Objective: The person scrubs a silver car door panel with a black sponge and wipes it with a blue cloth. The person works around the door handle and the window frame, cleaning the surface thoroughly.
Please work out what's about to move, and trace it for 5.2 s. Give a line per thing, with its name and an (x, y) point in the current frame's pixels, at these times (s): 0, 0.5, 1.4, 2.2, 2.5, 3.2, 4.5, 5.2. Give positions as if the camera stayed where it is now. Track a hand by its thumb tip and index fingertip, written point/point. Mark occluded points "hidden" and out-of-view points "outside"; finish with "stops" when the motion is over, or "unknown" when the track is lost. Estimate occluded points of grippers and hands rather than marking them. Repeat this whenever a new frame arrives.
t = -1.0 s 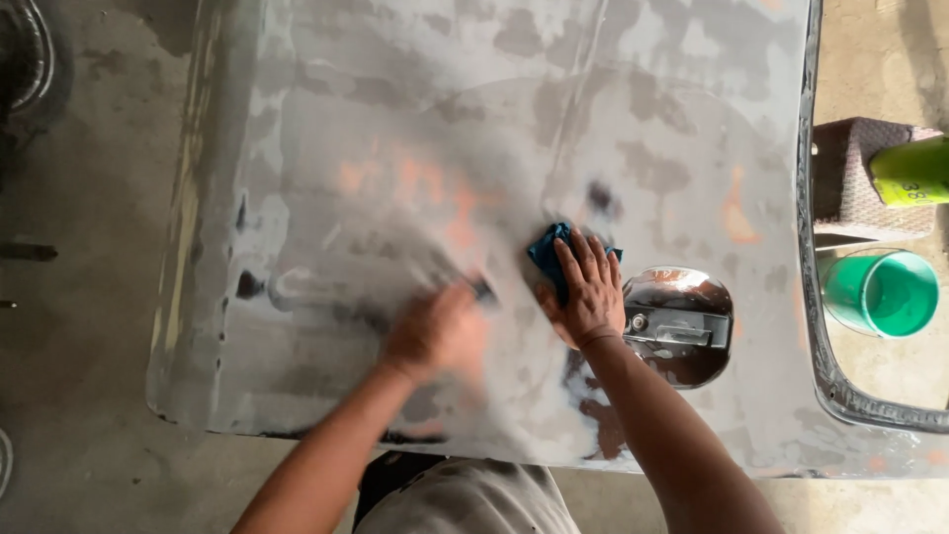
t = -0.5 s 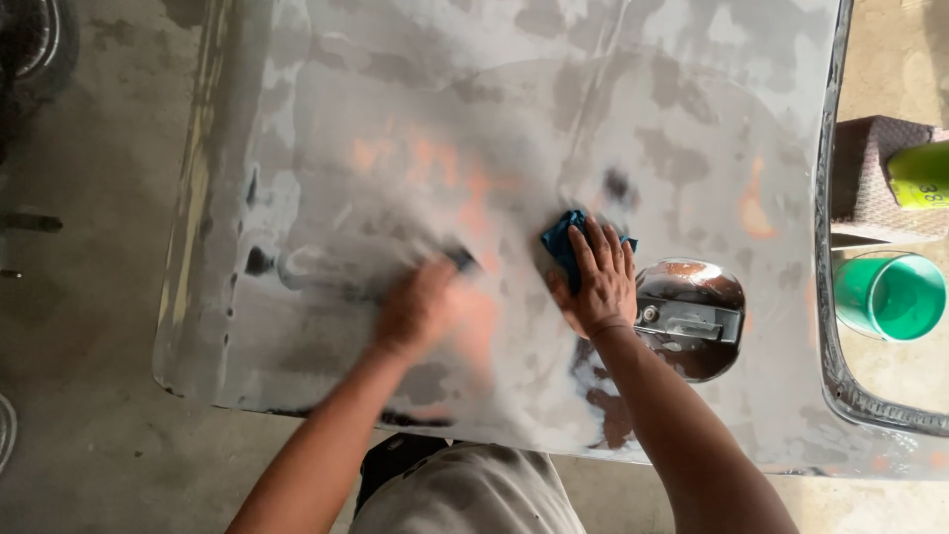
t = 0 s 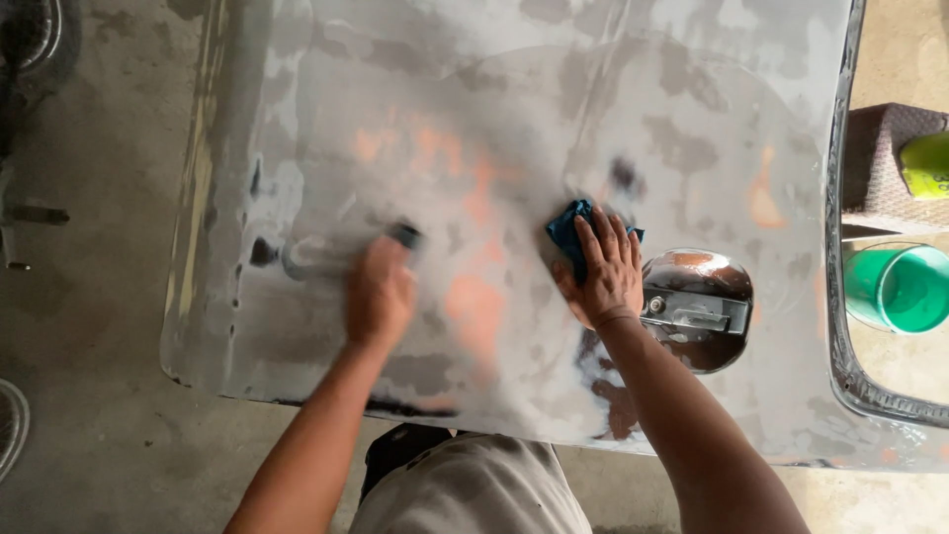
black sanding sponge: (403, 237) (348, 210) (491, 331) (539, 360) (573, 339) (737, 420) (823, 399) (907, 370)
blue cloth: (578, 233) (579, 235) (583, 234) (619, 384) (752, 392) (780, 417) (905, 422) (920, 427)
left hand: (405, 270)/(398, 246) (358, 242)/(347, 220) (466, 362)/(483, 339) (530, 390)/(535, 368) (574, 373)/(576, 351) (724, 432)/(738, 414) (815, 425)/(822, 404) (890, 391)/(901, 382)
right hand: (559, 266)/(582, 216) (561, 265)/(584, 216) (564, 268)/(587, 217) (611, 415)/(623, 376) (733, 408)/(765, 391) (769, 443)/(786, 412) (906, 440)/(917, 418) (931, 435)/(927, 419)

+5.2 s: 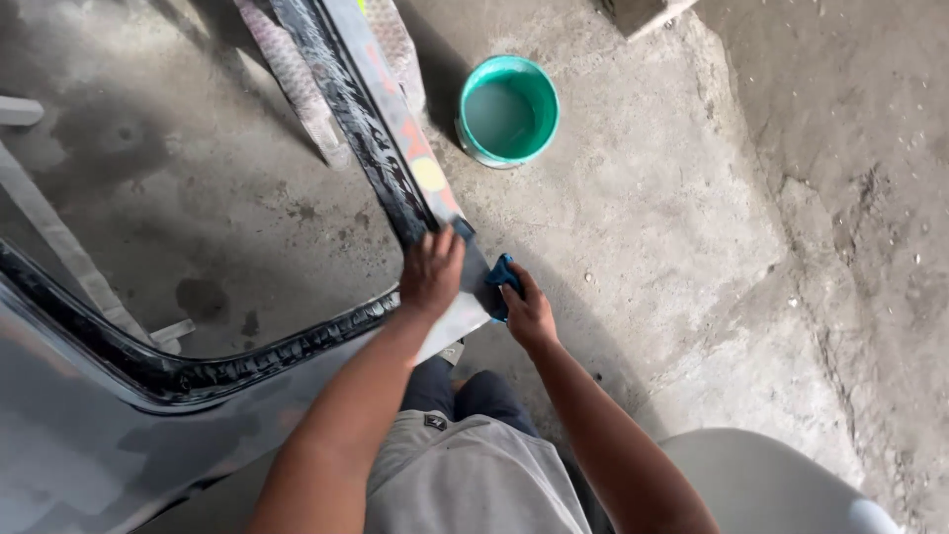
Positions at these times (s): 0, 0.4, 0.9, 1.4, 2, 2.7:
black sanding sponge: (460, 231) (445, 181) (413, 173) (443, 213) (436, 215) (494, 203)
blue cloth: (503, 282) (501, 246) (486, 233) (483, 213) (452, 199) (537, 184)
left hand: (454, 265)/(465, 246) (440, 205)/(439, 187) (412, 217)/(414, 181) (447, 243)/(435, 218) (447, 247)/(432, 216) (505, 216)/(487, 203)
right hand: (509, 286)/(514, 265) (503, 229)/(499, 216) (486, 214)/(479, 208) (481, 197)/(470, 198) (455, 180)/(441, 184) (537, 173)/(534, 167)

